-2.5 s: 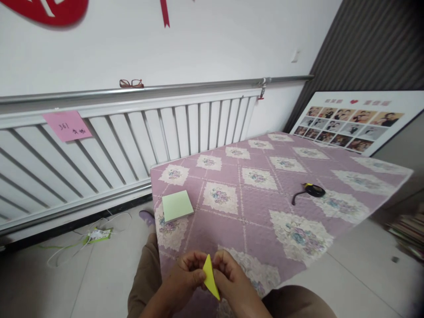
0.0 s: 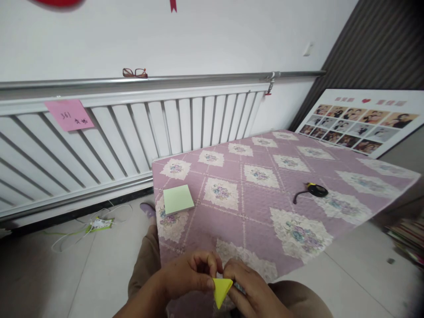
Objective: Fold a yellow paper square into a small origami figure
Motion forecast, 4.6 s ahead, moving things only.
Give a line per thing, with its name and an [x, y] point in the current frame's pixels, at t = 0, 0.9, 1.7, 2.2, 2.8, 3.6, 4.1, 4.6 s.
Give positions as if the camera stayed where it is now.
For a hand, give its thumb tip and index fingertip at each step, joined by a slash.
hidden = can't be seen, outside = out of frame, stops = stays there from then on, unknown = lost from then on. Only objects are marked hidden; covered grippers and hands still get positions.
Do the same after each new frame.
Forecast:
yellow folded origami paper: [221, 290] [219, 282] [216, 280] [216, 271] [218, 270] [218, 275] [217, 273] [220, 279]
left hand: [217, 289]/[212, 282] [220, 276]/[213, 277] [220, 284]/[207, 281] [215, 279]/[208, 283] [214, 272]/[210, 279] [214, 274]/[210, 277] [209, 272]/[210, 273] [220, 282]/[216, 291]
right hand: [224, 286]/[226, 294] [218, 285]/[221, 283] [219, 292]/[217, 294] [218, 277]/[213, 278] [218, 270]/[220, 280] [218, 270]/[225, 281] [219, 265]/[217, 272] [220, 269]/[223, 279]

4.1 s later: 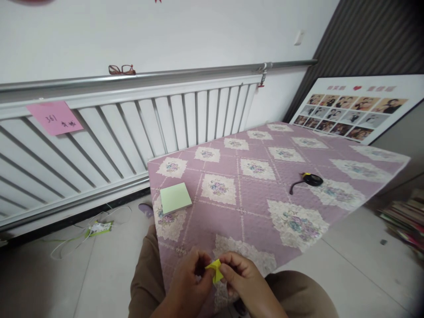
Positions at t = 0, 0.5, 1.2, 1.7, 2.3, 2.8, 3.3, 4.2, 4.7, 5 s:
yellow folded origami paper: [216, 269] [219, 275] [212, 269] [213, 272] [211, 266] [210, 263] [211, 259] [210, 271] stops
left hand: [208, 268]/[209, 270] [218, 278]/[215, 287] [209, 268]/[208, 272] [217, 274]/[214, 269] [213, 271]/[214, 278] [213, 270]/[214, 278] [216, 266]/[217, 278] [205, 269]/[206, 269] [202, 268]/[204, 265] [202, 267]/[204, 269]
right hand: [217, 262]/[216, 268] [218, 265]/[222, 275] [212, 268]/[214, 273] [215, 259]/[218, 270] [214, 252]/[217, 264] [212, 252]/[216, 264] [213, 256]/[217, 271] [214, 269]/[212, 272] [216, 268]/[212, 269] [216, 266]/[213, 270]

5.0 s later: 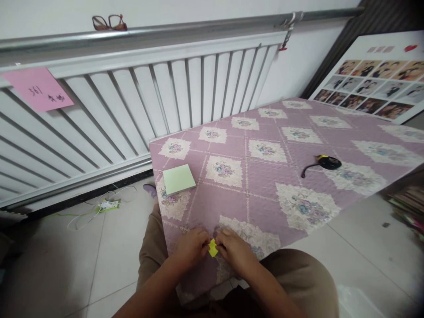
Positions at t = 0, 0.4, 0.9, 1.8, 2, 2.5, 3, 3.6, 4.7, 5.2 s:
left hand: [206, 245]/[209, 246] [210, 244]/[210, 244] [208, 245]/[206, 249] [206, 259]/[213, 254] [209, 264]/[215, 252] [206, 264]/[213, 252] [207, 248]/[207, 247] [207, 246]/[209, 250] [204, 256]/[204, 262] [203, 254]/[203, 261]
right hand: [221, 245]/[217, 247] [220, 244]/[218, 248] [217, 249]/[219, 252] [222, 259]/[214, 250] [222, 260]/[215, 250] [218, 258]/[213, 253] [219, 249]/[218, 243] [219, 249]/[216, 251] [214, 261]/[210, 257] [212, 254]/[210, 258]

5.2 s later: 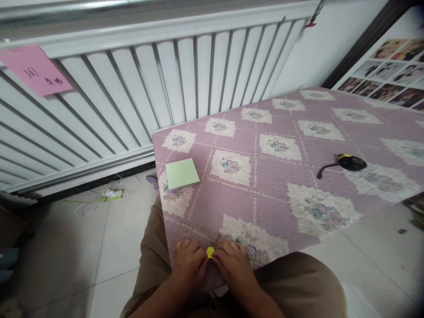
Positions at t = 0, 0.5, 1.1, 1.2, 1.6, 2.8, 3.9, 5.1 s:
yellow folded origami paper: [210, 253] [211, 251] [210, 252] [211, 252] [210, 251] [211, 250] [216, 243] [216, 243]
left hand: [205, 255]/[204, 261] [204, 254]/[204, 260] [204, 251]/[204, 256] [204, 251]/[204, 255] [205, 249]/[204, 254] [205, 257]/[203, 251] [206, 241]/[207, 246] [207, 243]/[211, 244]
right hand: [214, 255]/[212, 259] [217, 254]/[219, 258] [219, 251]/[220, 254] [219, 249]/[220, 253] [218, 249]/[220, 253] [219, 254]/[217, 251] [224, 244]/[222, 248] [225, 244]/[219, 241]

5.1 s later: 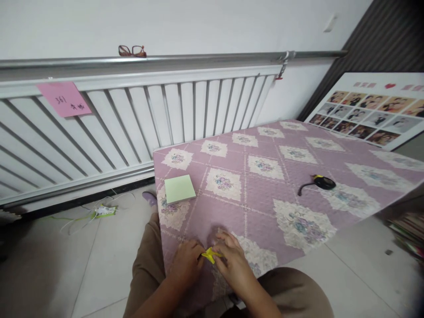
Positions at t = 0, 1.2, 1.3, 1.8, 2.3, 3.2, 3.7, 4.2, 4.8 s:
yellow folded origami paper: [210, 254] [212, 254] [212, 254] [213, 254] [211, 252] [232, 188] [227, 180] stops
left hand: [202, 255]/[205, 257] [205, 260]/[208, 251] [205, 260]/[208, 251] [208, 266]/[212, 246] [207, 263]/[206, 235] [196, 225]/[197, 215] unknown
right hand: [219, 255]/[213, 252] [225, 257]/[219, 251] [223, 258]/[216, 252] [226, 250]/[221, 250] [227, 252]/[223, 246] [238, 189]/[234, 189] [227, 178]/[226, 175] [233, 203]/[233, 197] [224, 222]/[231, 211]

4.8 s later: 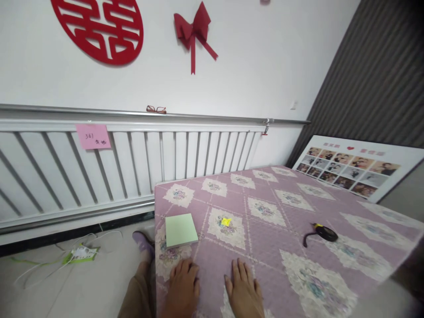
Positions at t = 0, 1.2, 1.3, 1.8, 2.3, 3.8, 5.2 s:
light green paper sheet: [181, 229] [181, 228] [181, 229] [181, 227] [201, 274] outside outside
left hand: [195, 283]/[200, 272] [180, 239]/[181, 242] [180, 236]/[180, 242] [180, 237]/[178, 231] [193, 290]/[195, 294] outside outside
right hand: [227, 277]/[234, 262] [228, 277]/[233, 263] [228, 277]/[233, 263] [227, 276]/[233, 262] [228, 283]/[228, 262] outside outside

